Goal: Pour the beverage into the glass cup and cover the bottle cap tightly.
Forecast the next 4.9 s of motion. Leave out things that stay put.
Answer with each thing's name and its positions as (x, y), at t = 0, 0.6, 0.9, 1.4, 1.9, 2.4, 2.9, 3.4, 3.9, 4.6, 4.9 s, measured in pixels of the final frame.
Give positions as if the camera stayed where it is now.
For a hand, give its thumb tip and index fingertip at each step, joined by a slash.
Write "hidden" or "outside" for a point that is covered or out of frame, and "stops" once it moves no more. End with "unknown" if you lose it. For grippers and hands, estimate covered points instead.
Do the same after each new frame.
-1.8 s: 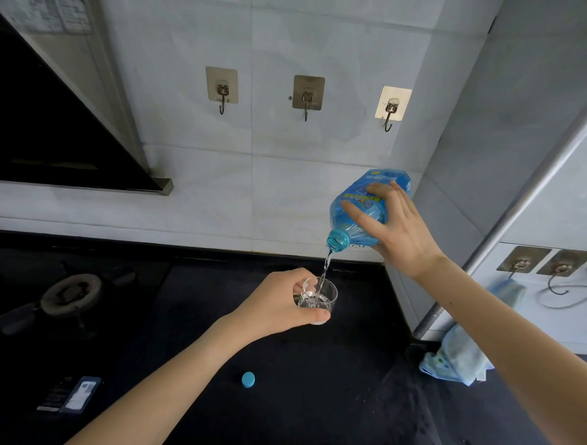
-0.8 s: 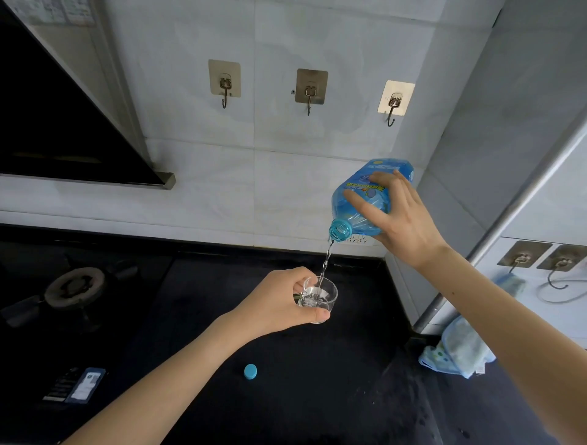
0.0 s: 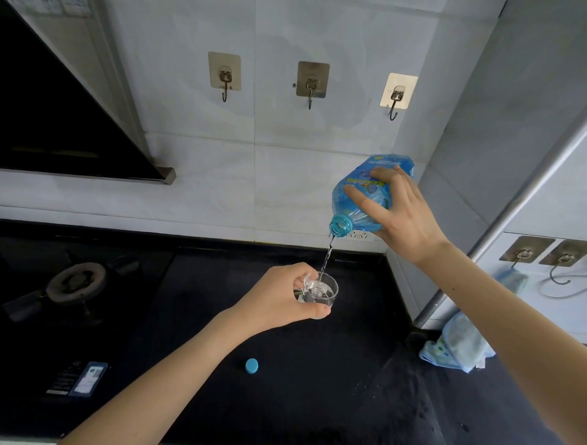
blue plastic beverage bottle: (371, 192) (372, 190) (371, 199) (364, 235) (349, 283) (337, 332) (336, 339) stops
light blue bottle cap: (251, 365) (251, 365) (251, 365) (251, 365) (251, 365) (251, 365) (251, 365) (251, 365) (251, 365) (254, 366) (272, 329)
small clear glass cup: (318, 291) (319, 292) (321, 290) (324, 289) (308, 311) (294, 336) (291, 350) (292, 362) stops
left hand: (330, 311)/(321, 286) (330, 309)/(323, 285) (332, 309)/(323, 283) (336, 310)/(329, 284) (319, 329)/(312, 304) (303, 353)/(295, 331) (298, 368)/(292, 342) (297, 379)/(292, 358) (295, 379)/(289, 343) (259, 368)/(261, 353) (279, 334)/(277, 321)
right hand: (368, 213)/(355, 182) (368, 212)/(359, 181) (368, 218)/(356, 189) (358, 255)/(351, 224) (342, 301)/(353, 259) (326, 339)/(348, 303) (323, 344)/(352, 315) stops

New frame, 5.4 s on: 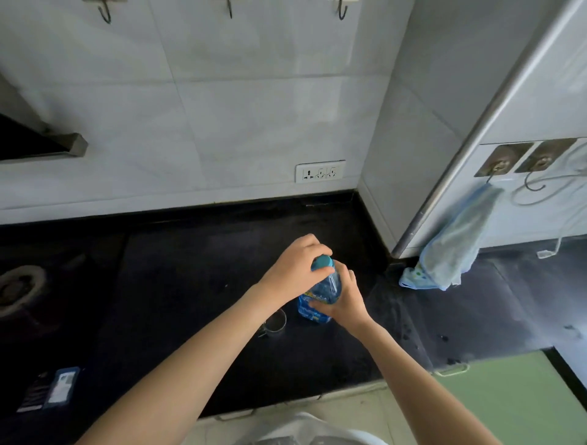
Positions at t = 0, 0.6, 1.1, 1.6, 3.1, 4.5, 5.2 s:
left hand: (331, 265)/(331, 249) (342, 270)/(338, 240) (346, 265)/(336, 240) (341, 258)/(333, 239) (336, 264)/(333, 252) (341, 263)/(334, 256) (335, 265)/(333, 248)

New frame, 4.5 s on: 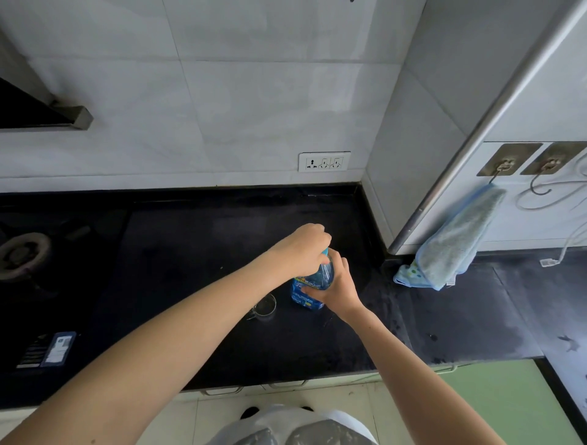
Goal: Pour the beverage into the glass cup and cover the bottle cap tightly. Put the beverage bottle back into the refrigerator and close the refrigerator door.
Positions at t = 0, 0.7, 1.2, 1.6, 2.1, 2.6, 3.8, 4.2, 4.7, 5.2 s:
blue plastic beverage bottle: (313, 282) (314, 282) (330, 255) (316, 220) (175, 303) outside hidden hidden hidden hidden
light blue bottle cap: (324, 251) (320, 251) (339, 209) (322, 152) (145, 217) outside hidden hidden hidden hidden
left hand: (332, 253)/(326, 246) (325, 255)/(325, 238) (260, 240)/(268, 232) (265, 245)/(262, 222) (162, 334)/(167, 312) outside unknown
right hand: (303, 289)/(320, 250) (303, 287)/(320, 248) (322, 257)/(339, 226) (309, 222)/(322, 183) (159, 307)/(161, 257) outside unknown

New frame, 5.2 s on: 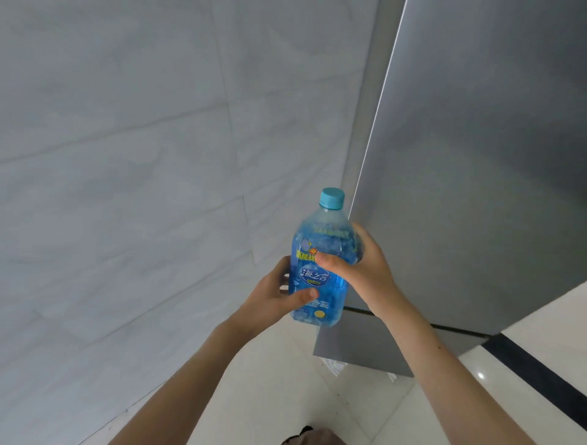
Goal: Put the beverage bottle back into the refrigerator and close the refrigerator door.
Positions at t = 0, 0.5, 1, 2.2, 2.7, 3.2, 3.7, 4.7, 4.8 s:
blue plastic beverage bottle: (323, 263) (314, 172) (287, 172) (296, 178) (318, 194) (332, 215) (348, 225) (382, 228) (385, 227)
light blue bottle cap: (332, 198) (322, 106) (299, 114) (314, 124) (346, 139) (369, 163) (389, 174) (430, 179) (434, 179)
gray upper refrigerator door: (463, 174) (463, 174) (507, 171) (541, 192) (552, 222) outside outside outside outside
left hand: (319, 288)/(312, 262) (307, 197)/(305, 180) (279, 191)/(281, 175) (284, 193)/(288, 178) (304, 213)/(309, 193) (314, 234)/(327, 214) (327, 239)/(341, 220) (359, 245)/(373, 223) (362, 243)/(376, 223)
right hand: (312, 257)/(329, 229) (307, 160)/(320, 138) (332, 172)/(336, 168) (366, 201)/(364, 188) (398, 257)/(367, 232) (417, 323)/(407, 273) (424, 318)/(417, 297) (437, 246)/(470, 228) (457, 226)/(496, 225)

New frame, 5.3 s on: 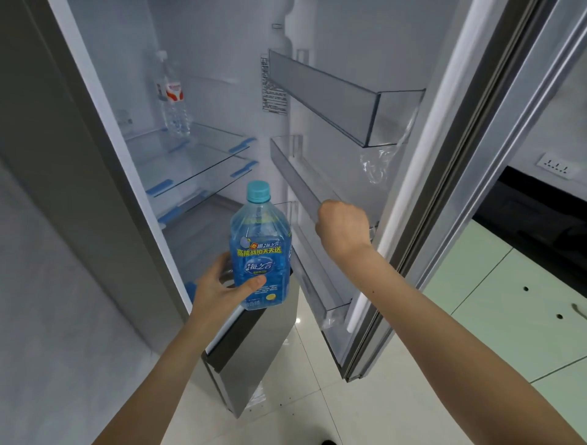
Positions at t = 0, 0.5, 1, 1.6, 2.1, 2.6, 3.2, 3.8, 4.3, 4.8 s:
blue plastic beverage bottle: (260, 251) (316, 235) (376, 214) (399, 190) (382, 175) (381, 169) (339, 173) (224, 116) (172, 108) (173, 121)
light blue bottle cap: (259, 192) (327, 178) (395, 159) (418, 139) (397, 129) (395, 122) (346, 121) (219, 57) (158, 54) (158, 69)
gray upper refrigerator door: (362, 174) (370, 163) (362, 150) (352, 137) (354, 138) (343, 147) stops
left hand: (260, 278)/(246, 255) (319, 261)/(302, 239) (384, 229)/(361, 217) (400, 207)/(384, 194) (379, 193)/(371, 178) (380, 185)/(368, 172) (340, 191)/(322, 180) (232, 137)/(208, 127) (181, 124)/(163, 116) (181, 134)/(161, 130)
right hand: (336, 221)/(333, 227) (407, 232)/(406, 214) (444, 197)/(441, 178) (449, 168)/(446, 156) (442, 160)/(445, 153) (438, 150)/(443, 132) (346, 176)/(344, 153) (234, 118)/(226, 98) (179, 104)/(169, 90) (179, 115)/(169, 103)

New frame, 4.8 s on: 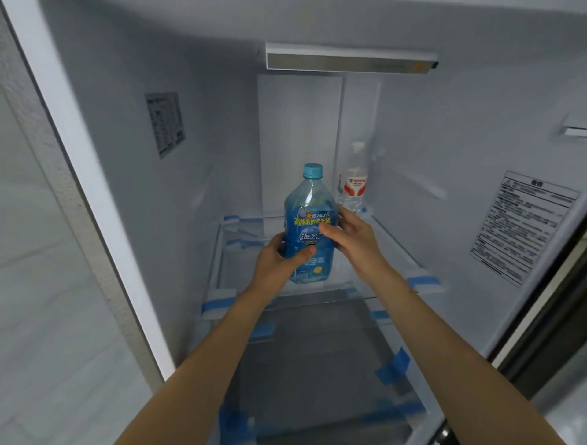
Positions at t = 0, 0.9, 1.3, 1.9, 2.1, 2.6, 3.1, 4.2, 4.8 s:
gray upper refrigerator door: (564, 395) (564, 395) (564, 395) (564, 395) (564, 395) outside outside hidden hidden
left hand: (313, 246)/(298, 232) (357, 381)/(339, 344) outside outside outside outside unknown
right hand: (315, 227)/(321, 205) (393, 359)/(393, 326) outside outside outside unknown

